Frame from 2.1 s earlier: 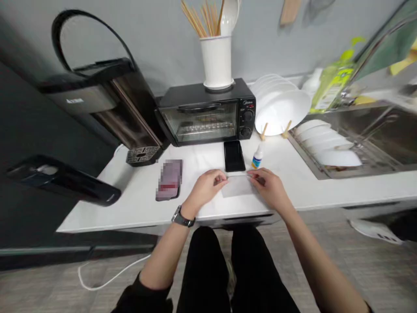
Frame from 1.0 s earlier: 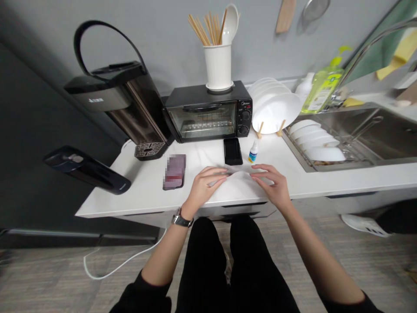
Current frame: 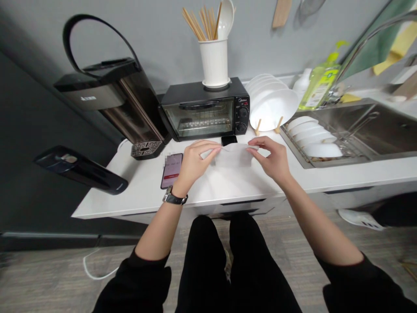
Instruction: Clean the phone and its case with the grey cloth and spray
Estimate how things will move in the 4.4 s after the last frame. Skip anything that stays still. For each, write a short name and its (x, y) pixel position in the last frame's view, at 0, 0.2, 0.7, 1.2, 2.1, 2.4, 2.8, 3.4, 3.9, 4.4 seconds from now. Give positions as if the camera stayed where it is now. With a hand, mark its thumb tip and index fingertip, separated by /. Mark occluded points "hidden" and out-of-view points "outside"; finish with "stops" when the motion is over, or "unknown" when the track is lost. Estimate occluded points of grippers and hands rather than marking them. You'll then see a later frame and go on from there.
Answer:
grey cleaning cloth: (235, 158) (235, 174) (234, 182) stops
small white spray bottle: (251, 149) (251, 149) (251, 149) (251, 149) (236, 205) (242, 227) (301, 213) (268, 197) (269, 178) (248, 170)
left hand: (220, 150)/(223, 150) (221, 182)/(225, 180) (229, 195)/(231, 175) (227, 193)/(229, 173) (228, 197)/(225, 193) (243, 228)/(227, 229) (181, 211)/(174, 229) (216, 169)/(211, 182) stops
right hand: (248, 150)/(248, 145) (252, 180)/(247, 172) (238, 189)/(234, 174) (241, 189)/(237, 171) (228, 210)/(229, 205) (231, 239)/(236, 230) (303, 202)/(285, 202) (269, 192)/(261, 188) (271, 171)/(262, 159) (244, 174)/(239, 167)

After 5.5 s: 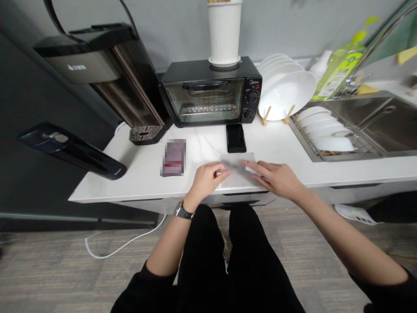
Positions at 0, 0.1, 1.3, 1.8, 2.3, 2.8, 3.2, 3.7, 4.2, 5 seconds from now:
small white spray bottle: (251, 170) (249, 183) (276, 125) (269, 128) stops
left hand: (231, 172)/(220, 180) (238, 183)/(224, 187) (230, 166)/(225, 163) (222, 161)/(222, 156) (231, 132)/(232, 131) (234, 134)/(232, 126) (235, 143)/(229, 129) (232, 143)/(228, 125) (232, 146)/(228, 130) (234, 142)/(227, 126)
right hand: (254, 177)/(244, 162) (252, 190)/(239, 175) (270, 128)/(285, 109) (269, 142)/(284, 121) (234, 129)/(228, 129) (237, 123)/(231, 123) (238, 129)/(231, 128) (237, 129)/(231, 132) (238, 124)/(233, 121) (244, 111)/(233, 119)

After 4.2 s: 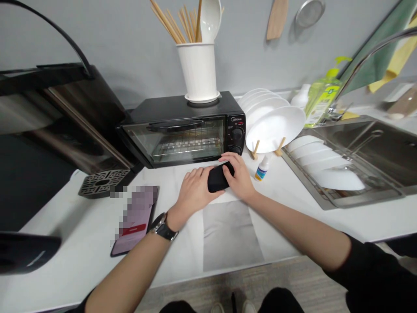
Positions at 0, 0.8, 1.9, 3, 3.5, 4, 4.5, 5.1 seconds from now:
grey-backed phone with black screen: (220, 177) (223, 175) (226, 178) (227, 180) (220, 172) (188, 161) (170, 163) (167, 161)
translucent black phone case: hidden hidden hidden hidden (235, 184) (217, 180) (216, 182) (215, 184)
left hand: (220, 191)/(214, 170) (222, 187)/(212, 168) (223, 189)/(215, 166) (228, 192)/(219, 162) (225, 186)/(211, 161) (200, 181)/(189, 153) (161, 167)/(183, 150) (148, 157)/(189, 144)
right hand: (225, 166)/(219, 162) (230, 152)/(218, 160) (231, 157)/(220, 157) (230, 154)/(228, 164) (228, 158)/(224, 165) (222, 165)/(221, 163) (223, 174)/(222, 164) (226, 176)/(223, 165)

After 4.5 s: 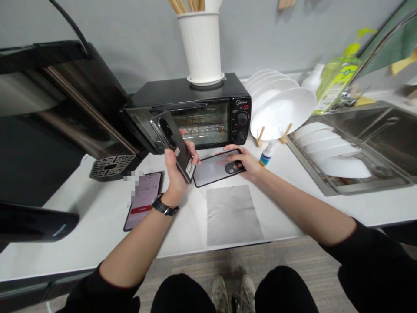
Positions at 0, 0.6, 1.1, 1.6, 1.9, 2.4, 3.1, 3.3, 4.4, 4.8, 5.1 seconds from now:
grey-backed phone with black screen: (174, 146) (171, 144) (183, 147) (209, 154) (215, 152) (225, 164) (227, 167) (227, 167) (200, 163) stops
translucent black phone case: (219, 168) (219, 169) (219, 193) (223, 199) (240, 212) (259, 231) (255, 231) (255, 232) (216, 179) (210, 169) (213, 172)
left hand: (166, 149)/(187, 134) (152, 137)/(192, 127) (164, 135)/(206, 133) (215, 153)/(216, 145) (221, 160)/(214, 148) (224, 174)/(222, 153) (227, 178)/(227, 157) (228, 176)/(225, 156) (217, 158)/(227, 157) (208, 152)/(218, 147) (209, 153)/(221, 149)
right hand: (226, 160)/(225, 150) (229, 162)/(226, 151) (221, 174)/(215, 163) (220, 175)/(221, 170) (226, 181)/(221, 176) (236, 209)/(224, 202) (233, 207)/(221, 203) (233, 207)/(221, 202) (219, 159)/(220, 144) (222, 160)/(219, 148) (232, 174)/(225, 182)

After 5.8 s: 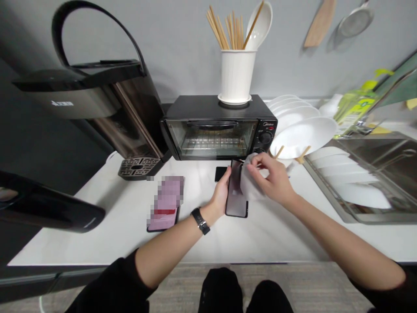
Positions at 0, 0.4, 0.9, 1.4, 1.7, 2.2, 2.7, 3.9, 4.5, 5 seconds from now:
grey cleaning cloth: (251, 178) (237, 172) (240, 167) (229, 189) (235, 177) (240, 174) (236, 182) (237, 184) (234, 183) (238, 181)
translucent black phone case: (237, 191) (238, 197) (239, 195) (226, 177) (222, 176) (235, 187) (234, 190) (236, 191) (223, 178) (239, 194)
left hand: (233, 167)/(247, 167) (233, 169)/(240, 171) (235, 167)/(244, 169) (215, 160)/(225, 153) (207, 159)/(222, 153) (224, 163)/(238, 159) (225, 166)/(238, 163) (226, 165)/(238, 160) (212, 161)/(225, 152) (231, 167)/(241, 166)
right hand: (251, 171)/(254, 174) (236, 186)/(230, 173) (237, 181)/(233, 172) (232, 206)/(232, 207) (234, 190)/(231, 185) (230, 195)/(232, 169) (228, 205)/(226, 182) (227, 208)/(230, 190) (228, 200)/(230, 183) (228, 198)/(232, 182)

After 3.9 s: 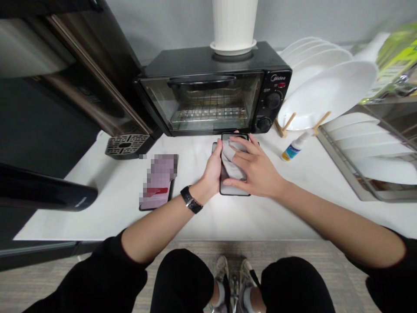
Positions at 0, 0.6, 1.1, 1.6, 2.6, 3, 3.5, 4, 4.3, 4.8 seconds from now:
grey cleaning cloth: (231, 159) (228, 159) (233, 156) (226, 179) (234, 157) (221, 170) (231, 155) (233, 157) (226, 169) (227, 162)
translucent black phone case: (233, 168) (217, 154) (236, 171) (222, 158) (236, 173) (211, 150) (233, 168) (236, 172) (226, 159) (212, 151)
left hand: (221, 138)/(236, 133) (203, 133)/(219, 122) (227, 140)/(239, 140) (206, 136)/(221, 126) (226, 141)/(240, 140) (189, 133)/(208, 123) (216, 137)/(236, 134) (224, 140)/(243, 138) (212, 136)/(231, 134) (192, 134)/(215, 134)
right hand: (221, 187)/(225, 166) (223, 177)/(226, 159) (222, 175)/(228, 157) (221, 201)/(228, 192) (223, 178)/(228, 160) (220, 195)/(224, 185) (222, 177)/(230, 158) (221, 180)/(227, 157) (218, 196)/(222, 177) (219, 190)/(225, 168)

